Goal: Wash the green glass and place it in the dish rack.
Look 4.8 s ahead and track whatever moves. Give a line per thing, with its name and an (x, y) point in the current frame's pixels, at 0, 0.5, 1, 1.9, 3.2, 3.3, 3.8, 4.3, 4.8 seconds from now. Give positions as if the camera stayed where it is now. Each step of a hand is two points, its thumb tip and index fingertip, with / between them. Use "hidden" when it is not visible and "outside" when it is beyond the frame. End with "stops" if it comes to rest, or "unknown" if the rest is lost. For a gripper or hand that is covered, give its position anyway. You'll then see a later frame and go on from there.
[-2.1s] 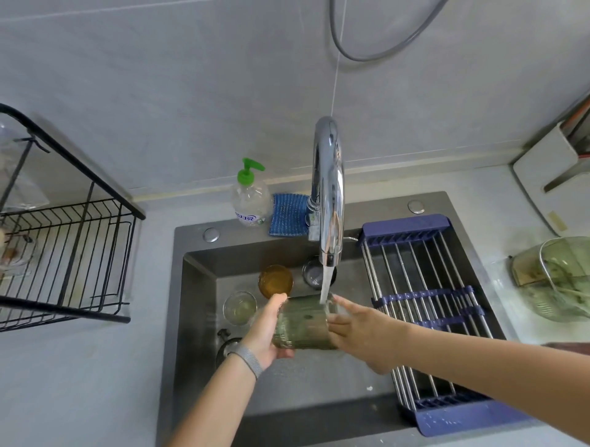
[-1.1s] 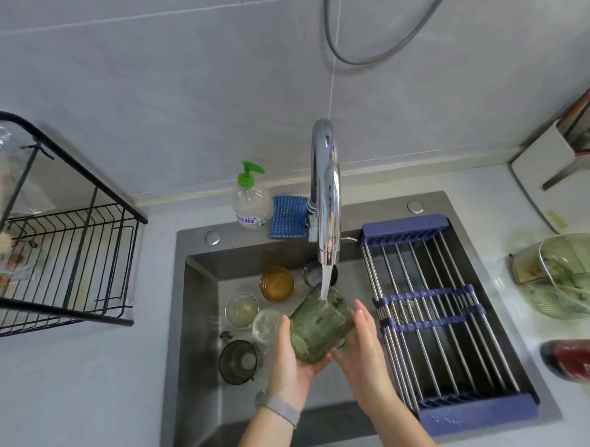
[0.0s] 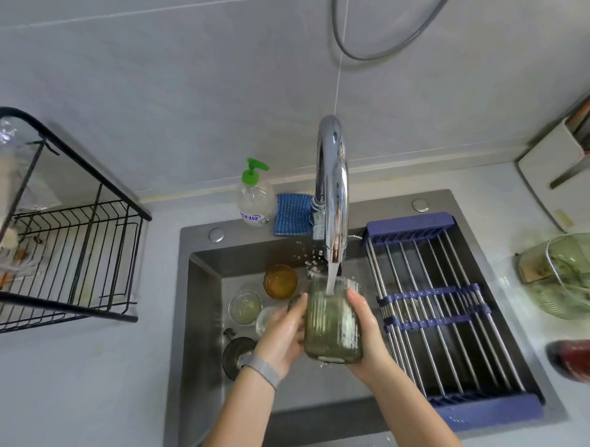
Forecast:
green ribbed glass mug: (332, 321) (327, 318) (342, 308) (302, 316) (363, 383) (373, 373) (375, 341) (344, 377) (306, 390)
chrome faucet lever: (354, 237) (354, 237) (354, 237) (352, 228) (341, 233) stops
left hand: (306, 291)/(320, 299) (329, 306)/(325, 304) (301, 333)/(287, 301) (295, 320)/(287, 320) (258, 415)/(268, 410) (263, 418)/(273, 414) (269, 411)/(279, 412) (274, 411)/(278, 400) (289, 425)/(289, 371)
right hand: (345, 292)/(318, 299) (356, 284)/(318, 296) (314, 333)/(355, 280) (367, 230)/(347, 226) (345, 430)/(373, 366) (355, 421)/(385, 346) (365, 388)/(390, 327) (343, 420)/(336, 351) (320, 437)/(327, 337)

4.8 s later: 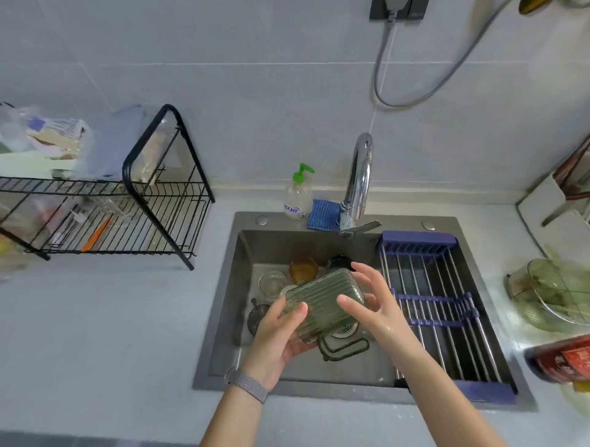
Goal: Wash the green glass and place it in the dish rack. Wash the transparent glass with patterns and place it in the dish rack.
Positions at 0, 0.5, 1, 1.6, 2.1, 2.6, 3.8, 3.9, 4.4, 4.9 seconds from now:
green ribbed glass mug: (323, 305) (257, 307) (151, 300) (101, 248) (150, 200) stops
transparent patterned stemmed glass: (289, 292) (289, 292) (289, 292) (289, 292) (289, 292) (289, 292) (289, 292) (289, 292) (289, 292) (301, 301)
left hand: (312, 304)/(312, 294) (223, 303)/(244, 304) (62, 326)/(73, 321) outside/(1, 291) (24, 271)/(29, 269) (25, 271)/(31, 269) (226, 329)/(231, 323) (231, 327)/(236, 321) (259, 309)/(266, 303) (263, 318)/(270, 309)
right hand: (333, 305)/(343, 267) (244, 303)/(271, 276) (119, 297)/(158, 272) (62, 246)/(104, 225) (118, 194)/(147, 187) (123, 220)/(152, 209) (294, 350)/(304, 331) (300, 344)/(312, 326) (295, 320)/(309, 293) (290, 320)/(296, 296)

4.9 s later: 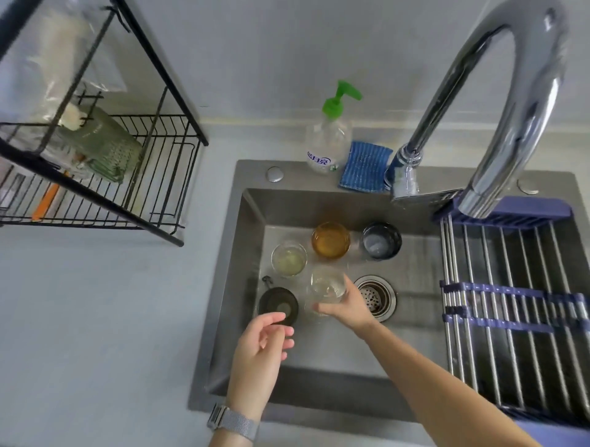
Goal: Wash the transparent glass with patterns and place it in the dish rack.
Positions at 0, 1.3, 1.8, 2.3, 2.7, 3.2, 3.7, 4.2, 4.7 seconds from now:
transparent patterned stemmed glass: (327, 286) (381, 303) (404, 255) (398, 250) (405, 266) (394, 253) (397, 238) (403, 250) (418, 246)
chrome faucet lever: (431, 197) (441, 193) (457, 209) stops
left hand: (277, 329)/(286, 317) (422, 328)/(384, 266) (425, 291)/(404, 225) (420, 286)/(411, 224) (422, 302)/(428, 242) (386, 266)/(384, 222) (387, 245)/(387, 217) (399, 271)/(396, 250) (422, 229)/(407, 244)
right hand: (312, 312)/(320, 279) (438, 215)/(449, 174) (466, 260)/(431, 244) (411, 281)/(396, 271) (436, 294)/(427, 300) (376, 269)/(368, 270) (379, 259)/(401, 267) (401, 254)/(423, 264) (423, 222)/(397, 231)

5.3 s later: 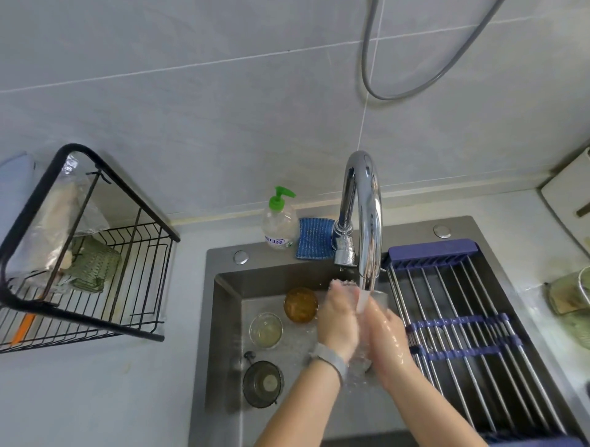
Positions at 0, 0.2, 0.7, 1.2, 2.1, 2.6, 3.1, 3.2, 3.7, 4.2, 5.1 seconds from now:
transparent patterned stemmed glass: (362, 321) (364, 324) (354, 323) (354, 326) (341, 331) (338, 318) (352, 339) (361, 335) (368, 328) (349, 335) (350, 318)
left hand: (339, 282)/(362, 293) (343, 285)/(360, 295) (366, 327)/(365, 312) (357, 336)/(337, 304) (326, 325)/(325, 332) (330, 322)/(343, 334) (325, 291)/(349, 307) (329, 291)/(357, 308) (341, 308)/(365, 330) (315, 306)/(325, 316) (316, 319)/(330, 320)
right hand: (354, 293)/(347, 305) (355, 295)/(347, 307) (358, 302)/(361, 281) (352, 319)/(347, 316) (358, 322)/(350, 332) (342, 342)/(330, 300) (347, 311)/(337, 313) (353, 306)/(343, 311) (375, 307)/(366, 291) (337, 370)/(330, 352) (332, 339)/(364, 296)

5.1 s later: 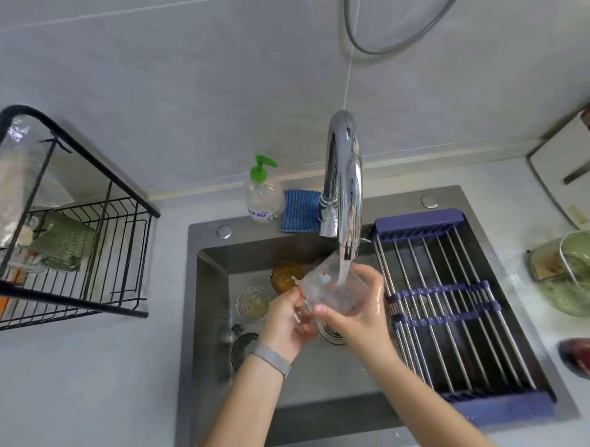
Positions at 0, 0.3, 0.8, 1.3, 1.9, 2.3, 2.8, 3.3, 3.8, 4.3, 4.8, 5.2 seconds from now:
transparent patterned stemmed glass: (334, 289) (353, 295) (367, 289) (356, 292) (339, 299) (336, 295) (327, 302) (325, 312) (342, 316) (341, 304) (332, 305) (328, 305)
left hand: (301, 291)/(315, 292) (300, 269)/(314, 269) (347, 275)/(335, 276) (344, 326)/(341, 330) (326, 266)/(348, 268) (340, 257)/(350, 268) (295, 265)/(330, 275) (290, 276)/(325, 286) (318, 266)/(360, 281) (324, 300)/(340, 296) (326, 300)/(320, 284) (303, 294)/(306, 292)
right hand: (313, 310)/(347, 267) (348, 270)/(362, 279) (362, 260)/(375, 271) (338, 276)/(366, 263) (335, 267)/(341, 262) (346, 265)/(343, 251) (350, 255)/(339, 280) (339, 282)/(329, 276) (321, 307)/(335, 289) (328, 312)/(334, 268) (352, 290)/(354, 304) (339, 309)/(328, 294)

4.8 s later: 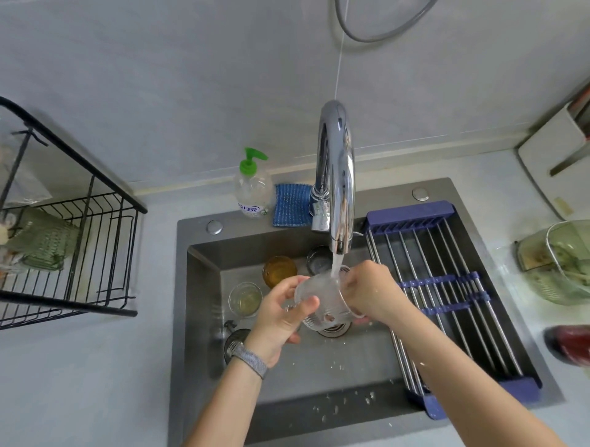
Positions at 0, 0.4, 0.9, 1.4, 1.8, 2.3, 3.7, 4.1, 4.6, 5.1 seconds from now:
transparent patterned stemmed glass: (325, 300) (321, 300) (314, 300) (314, 291) (316, 304) (317, 299) (326, 310) (323, 310) (322, 311) (319, 296)
left hand: (319, 295)/(313, 279) (296, 289)/(298, 288) (313, 281)/(322, 279) (309, 284)/(315, 283) (288, 288)/(296, 282) (289, 288)/(296, 282) (299, 293)/(297, 282) (321, 275)/(332, 290) (326, 283)/(337, 287) (312, 270)/(329, 276)
right hand: (345, 284)/(347, 298) (332, 304)/(320, 289) (315, 318)/(319, 306) (313, 312)/(306, 290) (315, 333)/(300, 307) (310, 336)/(302, 321) (338, 321)/(334, 318) (329, 322)/(315, 325) (333, 317)/(313, 289) (330, 290)/(314, 282)

